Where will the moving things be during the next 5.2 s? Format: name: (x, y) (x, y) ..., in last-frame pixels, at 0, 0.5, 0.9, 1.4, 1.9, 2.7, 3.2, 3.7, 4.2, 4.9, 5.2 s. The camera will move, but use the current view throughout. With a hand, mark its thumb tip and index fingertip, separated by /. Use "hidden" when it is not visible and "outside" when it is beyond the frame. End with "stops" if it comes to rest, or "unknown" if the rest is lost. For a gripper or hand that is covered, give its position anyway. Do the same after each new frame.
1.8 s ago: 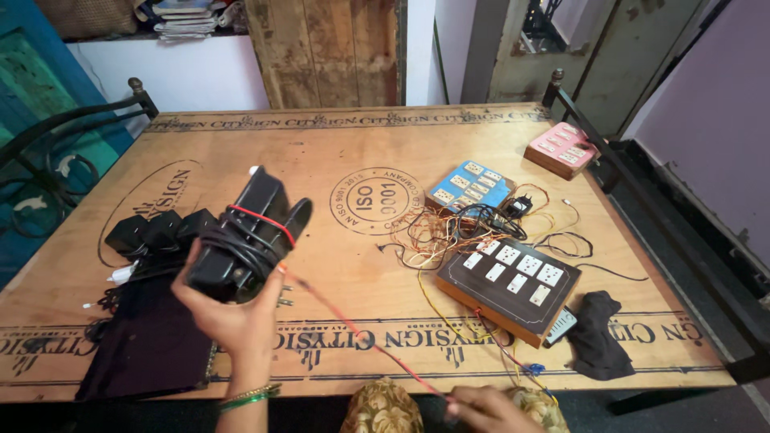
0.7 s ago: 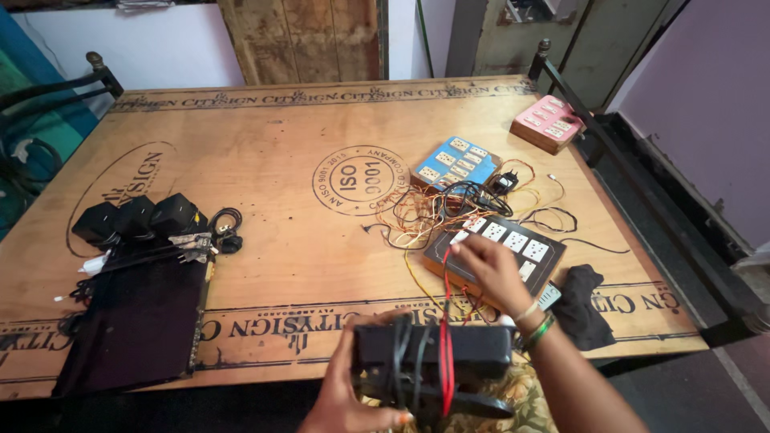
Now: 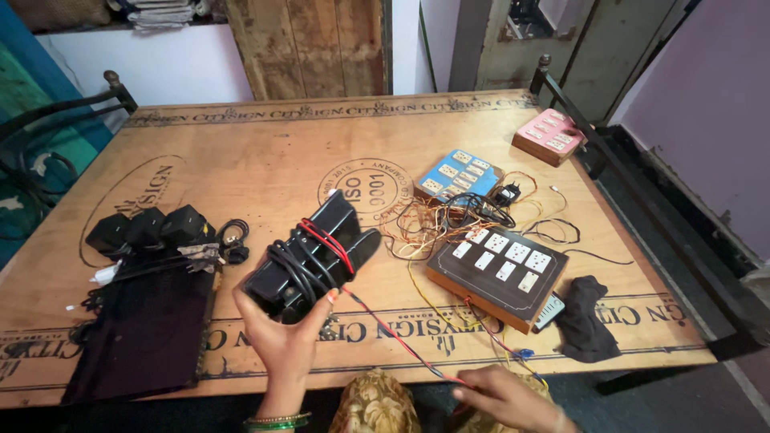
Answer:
black foot pedal with red and black cords: (308, 256) (363, 320) (441, 384) (321, 283) (277, 280) (414, 373) (307, 280) (360, 320) (446, 395) (426, 362) (402, 336)
left hand: (332, 291)/(267, 259) (377, 352)/(329, 304) (395, 378)/(395, 357) (321, 352)/(259, 293) (301, 305)/(238, 287) (403, 423)/(369, 350) (328, 317)/(270, 297) (377, 350)/(326, 312) outside/(393, 340) (367, 391)/(384, 348) (350, 362)/(388, 335)
right hand: (460, 396)/(462, 390) (535, 314)/(544, 309) (450, 258)/(471, 267) (425, 367)/(436, 379) (503, 381)/(511, 377) (451, 284)/(462, 296) (435, 383)/(441, 383) (497, 366)/(501, 351) (458, 318)/(455, 309) (488, 313)/(485, 306) (501, 336)/(479, 328)

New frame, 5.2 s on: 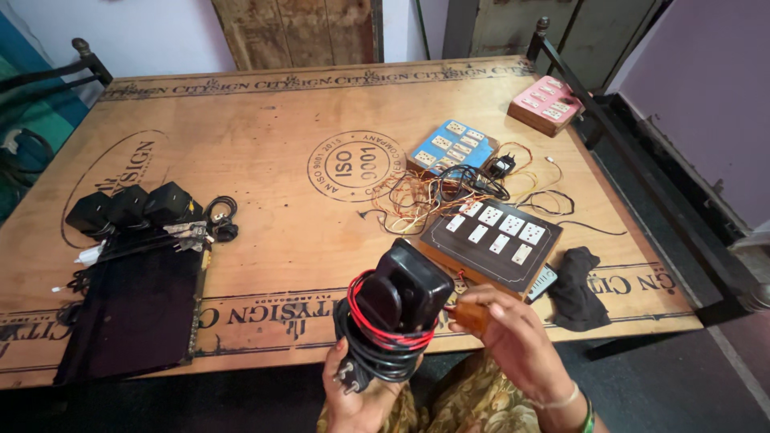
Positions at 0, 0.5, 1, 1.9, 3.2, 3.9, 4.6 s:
black foot pedal with red and black cords: (392, 313) (399, 307) (399, 303) (412, 314) (422, 326) (413, 318) (424, 324)
left hand: (339, 340)/(378, 311) (350, 331)/(384, 312) (353, 329)/(379, 312) (361, 331)/(392, 319) (370, 326)/(412, 327) (362, 325)/(397, 320) (376, 332)/(395, 323)
right hand: (492, 312)/(470, 304) (457, 318)/(472, 309) (456, 315)/(465, 297) (455, 336)/(455, 323) (471, 339)/(475, 334) (451, 339)/(457, 323) (459, 332)/(465, 298)

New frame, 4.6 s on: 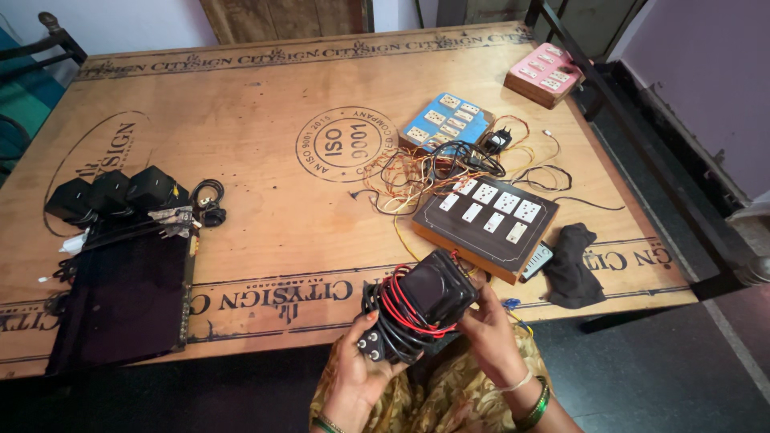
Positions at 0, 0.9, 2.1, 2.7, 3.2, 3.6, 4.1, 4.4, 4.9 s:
black foot pedal with red and black cords: (419, 306) (390, 293) (256, 286) (230, 256) (198, 236) (196, 239) (199, 235) (207, 241) (207, 241)
left hand: (370, 315)/(390, 305) (363, 305)/(366, 298) (288, 310)/(284, 315) (268, 308)/(228, 307) (268, 302)/(227, 303) (267, 303)/(227, 302) (271, 305)/(230, 302) (269, 305)/(229, 305) (268, 308)/(232, 309)
right hand: (454, 312)/(460, 279) (450, 319)/(445, 301) (301, 289)/(323, 267) (272, 258)/(289, 244) (233, 250)/(258, 231) (228, 251)/(252, 229) (225, 250)/(252, 226) (238, 240)/(253, 235) (328, 271)/(323, 276)

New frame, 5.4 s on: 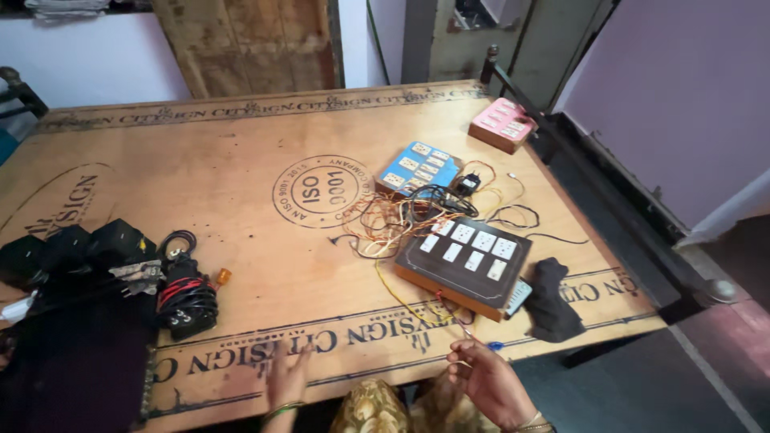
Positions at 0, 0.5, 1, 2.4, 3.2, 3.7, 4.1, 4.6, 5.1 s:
black power adapter with white label: (467, 185) (467, 185) (467, 185) (509, 179) (570, 212) (577, 290) (454, 391) (410, 388) (435, 383)
dark grey cloth: (551, 301) (551, 301) (551, 301) (551, 301) (551, 301) (551, 301) (551, 301) (551, 301) (584, 312)
left hand: (311, 345)/(284, 335) (392, 315)/(372, 303) (392, 358)/(352, 340) (405, 342)/(371, 314) (374, 385)/(341, 360) (413, 392)/(408, 386) (427, 390)/(430, 355) (394, 382)/(404, 351) (400, 375)/(420, 339)
right hand: (468, 348)/(458, 349) (521, 350)/(514, 348) (513, 277)/(506, 282) (498, 190)/(519, 183) (554, 217)/(559, 201) (559, 299)/(563, 270) (462, 399)/(461, 359) (551, 308)/(560, 301) (564, 350)/(573, 322)

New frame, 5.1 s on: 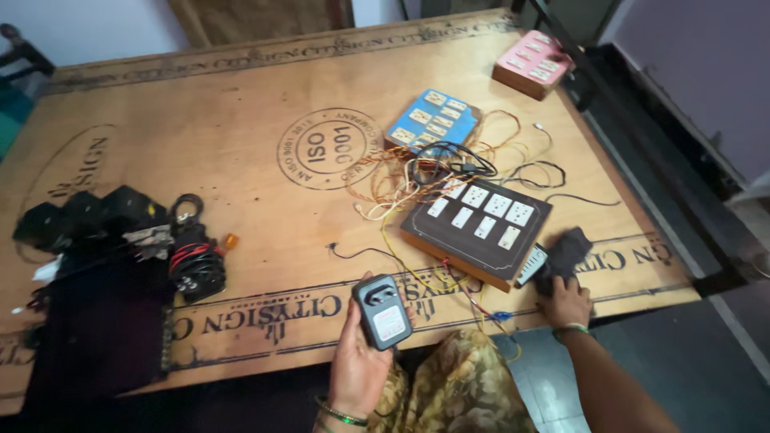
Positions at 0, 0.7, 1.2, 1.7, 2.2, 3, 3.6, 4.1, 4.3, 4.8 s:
black power adapter with white label: (383, 312) (394, 328) (396, 329) (403, 335) (417, 361) (399, 350) (394, 347) (408, 355) (412, 360) (414, 358)
dark grey cloth: (563, 262) (522, 419) (420, 422) outside (478, 391) (458, 394) (445, 412) (457, 414) (464, 407) (460, 412)
left hand: (350, 303)/(372, 275) (357, 324)/(380, 286) (368, 347)/(383, 299) (371, 351)/(389, 303) (377, 336)/(417, 322) (364, 333)/(393, 316) (360, 334)/(389, 320) (415, 363)/(399, 321) (424, 369)/(402, 326) (425, 370)/(406, 326)
right hand: (540, 297)/(551, 271) (575, 406)/(569, 365) (437, 384)/(437, 335) (413, 426)/(415, 375) (472, 351)/(455, 316) (436, 378)/(426, 339) (439, 399)/(428, 357) (455, 402)/(443, 370) (462, 374)/(448, 342) (459, 399)/(449, 366)

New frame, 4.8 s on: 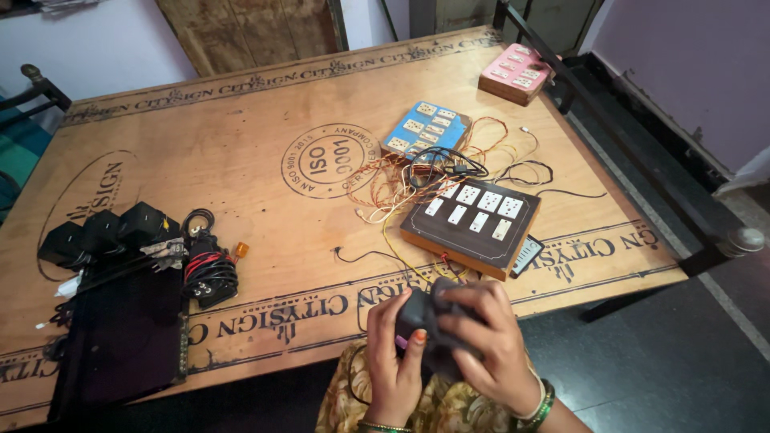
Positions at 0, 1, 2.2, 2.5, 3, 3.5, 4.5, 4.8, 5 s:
black power adapter with white label: (414, 320) (418, 329) (402, 315) (398, 312) (397, 309) (412, 301) (397, 292) stops
dark grey cloth: (448, 325) (447, 325) (421, 322) (425, 342) (428, 343) (451, 312) (435, 323) (432, 331) (456, 320)
left hand: (424, 328)/(406, 294) (445, 346)/(414, 303) (384, 299)/(407, 288) (370, 297)/(395, 288) (364, 298)/(385, 284) (390, 295)/(395, 279) (369, 287)/(384, 273) (364, 290)/(380, 273) (358, 291)/(378, 272)
right hand: (455, 350)/(445, 323) (449, 372)/(427, 336) (419, 354)/(414, 310) (419, 372)/(411, 332) (421, 370)/(417, 336) (447, 327)/(445, 289) (418, 363)/(405, 336) (418, 345)/(422, 325) (451, 318)/(467, 290)

